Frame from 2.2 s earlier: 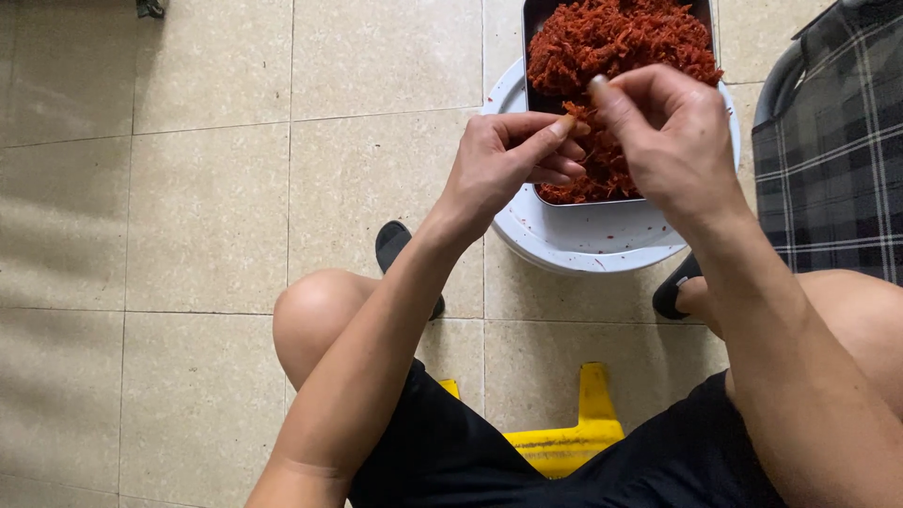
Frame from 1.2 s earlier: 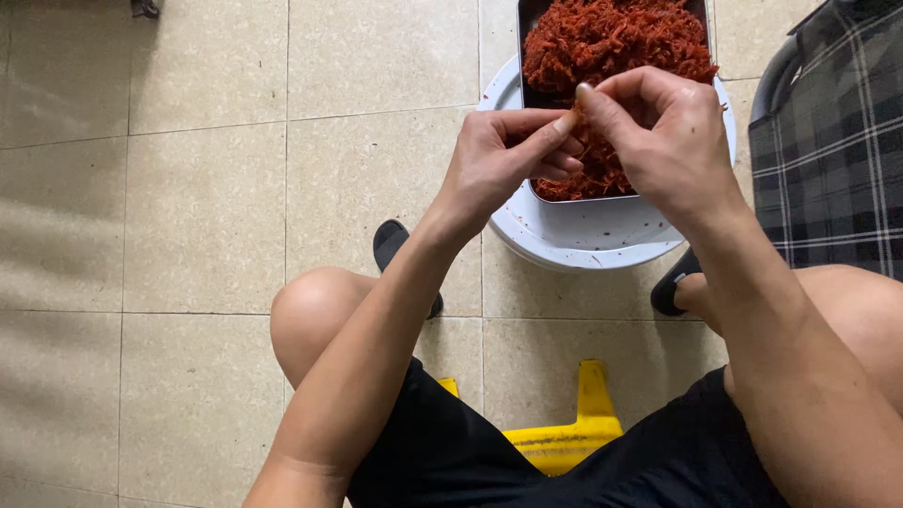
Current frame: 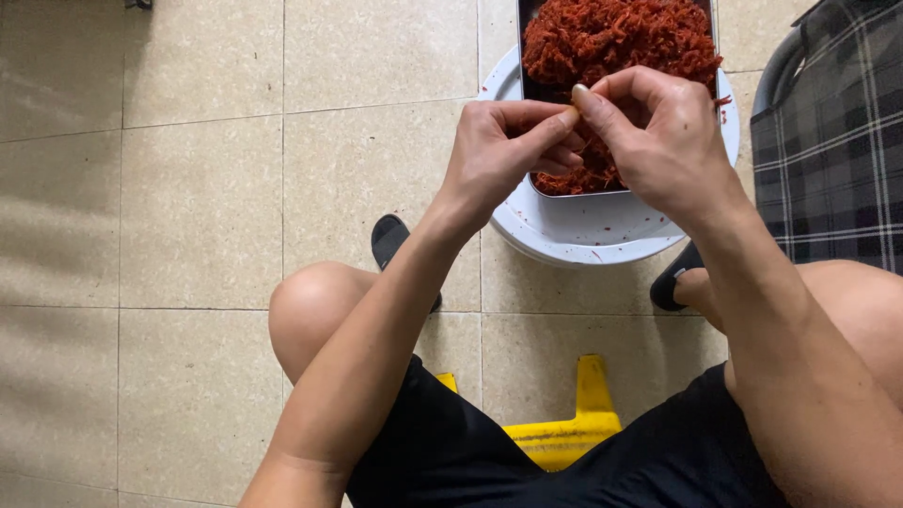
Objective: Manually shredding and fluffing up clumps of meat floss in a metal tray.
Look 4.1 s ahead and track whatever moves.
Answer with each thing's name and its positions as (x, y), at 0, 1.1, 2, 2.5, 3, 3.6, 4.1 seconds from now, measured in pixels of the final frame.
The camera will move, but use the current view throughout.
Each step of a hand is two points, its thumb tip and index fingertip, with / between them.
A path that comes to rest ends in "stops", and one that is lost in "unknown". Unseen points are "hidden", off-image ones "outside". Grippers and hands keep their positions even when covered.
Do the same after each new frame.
clump of red meat floss: (574, 113) (566, 101) (530, 140) (572, 99) (576, 147) (574, 116) (579, 109)
left hand: (565, 116)/(581, 112) (557, 103)/(565, 102) (519, 76)/(566, 96) (551, 100)/(569, 87) (555, 142)/(566, 135) (565, 115)/(574, 97) (561, 111)/(562, 98)
right hand: (580, 99)/(584, 101) (592, 89)/(587, 95) (559, 131)/(563, 114) (595, 84)/(593, 91) (602, 119)/(596, 119) (584, 105)/(589, 109) (604, 88)/(603, 101)

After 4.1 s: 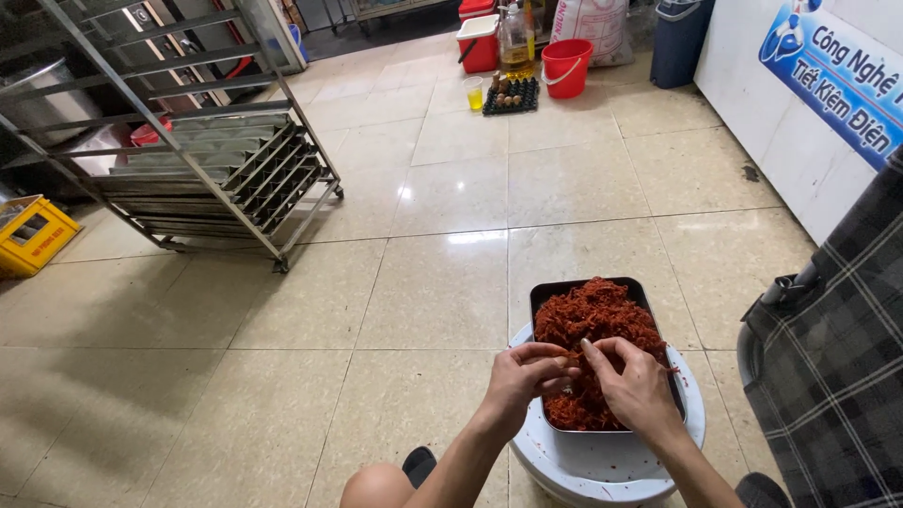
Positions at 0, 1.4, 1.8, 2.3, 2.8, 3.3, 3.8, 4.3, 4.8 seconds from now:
clump of red meat floss: (574, 360) (581, 370) (575, 368) (574, 365) (577, 360) (575, 396) (574, 396) (575, 380) (550, 379)
left hand: (560, 359)/(562, 352) (570, 361)/(582, 361) (564, 358)/(578, 362) (555, 362)/(565, 358) (560, 358)/(570, 349) (565, 375)/(563, 376) (556, 369)/(560, 372) (556, 359)/(571, 370) (551, 352)/(576, 359)
right hand: (588, 348)/(592, 357) (581, 349)/(591, 361) (579, 351)/(584, 361) (595, 348)/(599, 357) (588, 351)/(583, 343) (589, 406)/(592, 398) (596, 403)/(600, 398) (587, 380)/(594, 370) (574, 363)/(577, 354)

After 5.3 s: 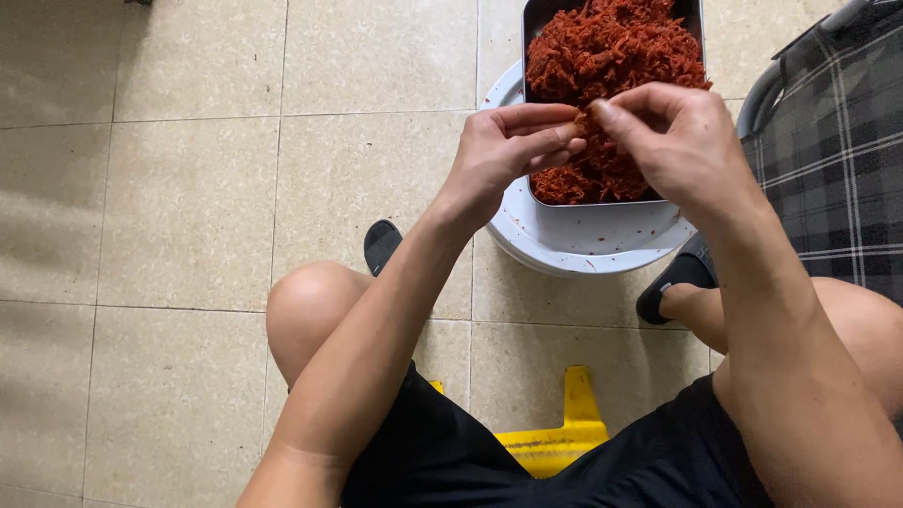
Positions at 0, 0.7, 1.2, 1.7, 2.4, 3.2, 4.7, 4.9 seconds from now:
clump of red meat floss: (586, 126) (587, 125) (590, 114) (564, 108) (573, 145) (546, 154) (601, 132) (587, 121)
left hand: (566, 130)/(573, 108) (565, 131)/(571, 101) (574, 114)/(588, 116) (556, 106)/(562, 115) (560, 137)/(563, 137) (530, 110)/(564, 130) (588, 137)/(597, 131) (577, 122)/(592, 127)
right hand: (601, 111)/(603, 109) (597, 114)/(599, 106) (596, 99)/(600, 103) (579, 95)/(578, 99) (603, 112)/(595, 126) (577, 143)/(586, 123) (612, 97)/(612, 117) (624, 85)/(606, 108)

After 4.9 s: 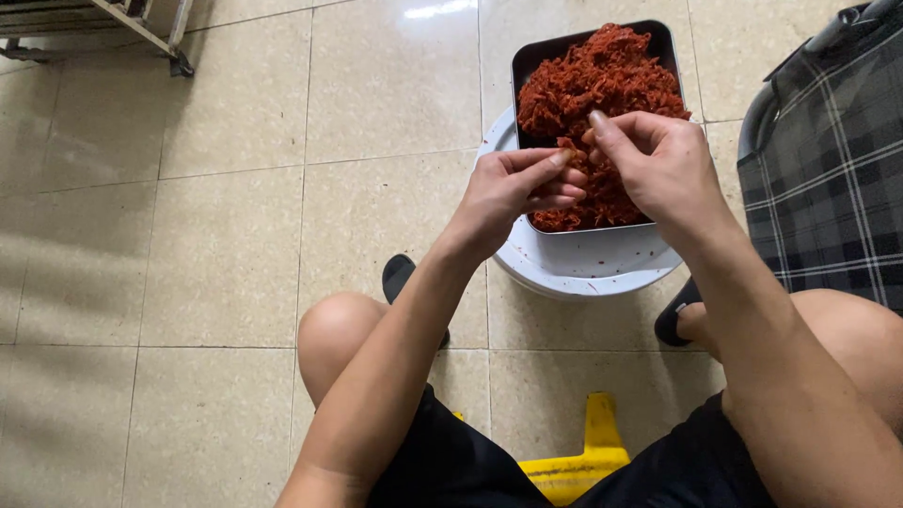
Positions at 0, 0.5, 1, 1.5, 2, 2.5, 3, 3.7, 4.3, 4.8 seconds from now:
clump of red meat floss: (570, 152) (555, 147) (558, 145) (552, 136) (559, 140) (548, 141) (554, 138) (561, 135) stops
left hand: (559, 154)/(577, 157) (550, 153)/(565, 154) (555, 149)/(571, 151) (545, 140)/(553, 132) (561, 148)/(573, 149) (537, 142)/(548, 140) (553, 145)/(564, 149) (557, 144)/(569, 149) (555, 142)/(565, 140) (556, 137)/(567, 131)
right hand: (597, 118)/(585, 140) (579, 140)/(577, 152) (570, 149)/(574, 148) (594, 122)/(588, 132) (568, 137)/(571, 143) (588, 126)/(592, 114) (563, 138)/(564, 143) (567, 136)/(570, 142) (564, 134)/(564, 138) (571, 126)/(564, 134)

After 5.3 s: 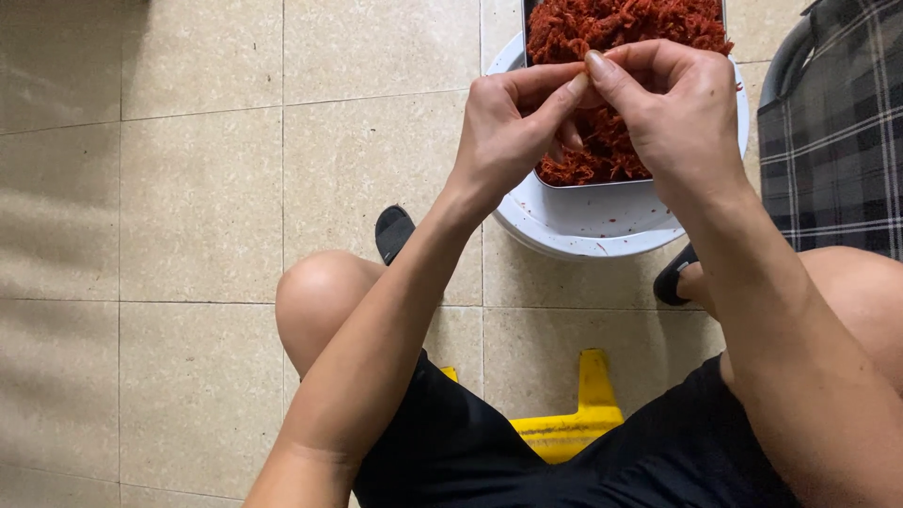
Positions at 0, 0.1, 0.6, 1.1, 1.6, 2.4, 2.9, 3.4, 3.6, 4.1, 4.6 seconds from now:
clump of red meat floss: (587, 71) (587, 71) (592, 75) (592, 81) (574, 85) (585, 93) (579, 98) (584, 97) (579, 98) (583, 89) (564, 82)
left hand: (583, 82)/(592, 63) (581, 80)/(594, 65) (586, 91)/(599, 68) (590, 92)/(601, 77) (560, 86)/(570, 71) (576, 101)/(584, 94) (573, 101)/(581, 99) (571, 101)/(581, 100) (571, 101)/(580, 97) (571, 100)/(582, 91) (552, 76)/(564, 82)
right hand: (597, 62)/(591, 65) (597, 61)/(594, 66) (603, 61)/(599, 67) (597, 60)/(601, 73) (637, 40)/(629, 54) (596, 91)/(590, 101) (603, 94)/(593, 100) (606, 93)/(593, 99) (604, 98)/(597, 100) (602, 78)/(592, 84) (599, 108)/(602, 93)

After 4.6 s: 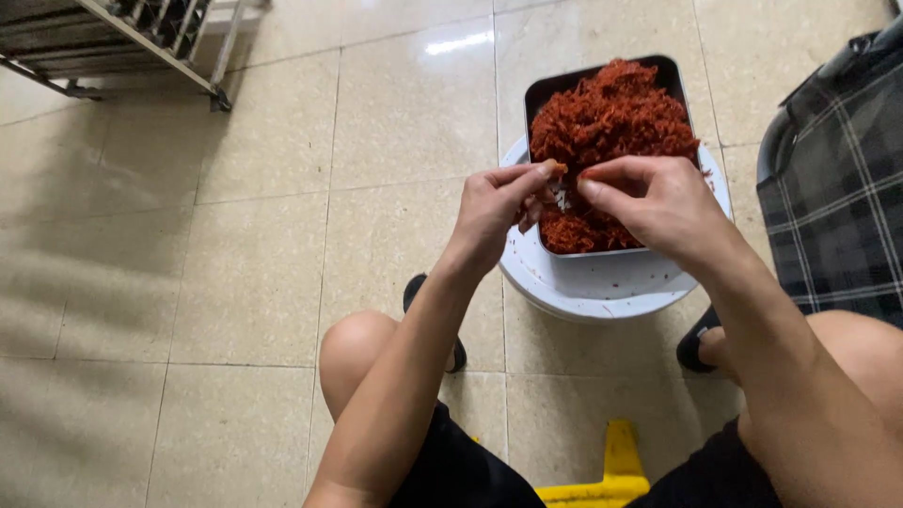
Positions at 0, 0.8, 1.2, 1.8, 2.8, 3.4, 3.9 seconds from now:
clump of red meat floss: (556, 171) (550, 203) (574, 178) (554, 183) (576, 174) (577, 193) (562, 169)
left hand: (545, 167)/(557, 171) (521, 152)/(572, 167) (563, 187)/(571, 165) (543, 177)/(561, 158) (561, 176)/(577, 173) (571, 189)/(579, 183) (554, 180)/(559, 175)
right hand: (584, 190)/(588, 178) (561, 211)/(572, 187) (587, 179)/(590, 167) (590, 178)/(595, 169) (583, 167)/(585, 172) (576, 177)/(588, 180) (587, 169)/(594, 174)

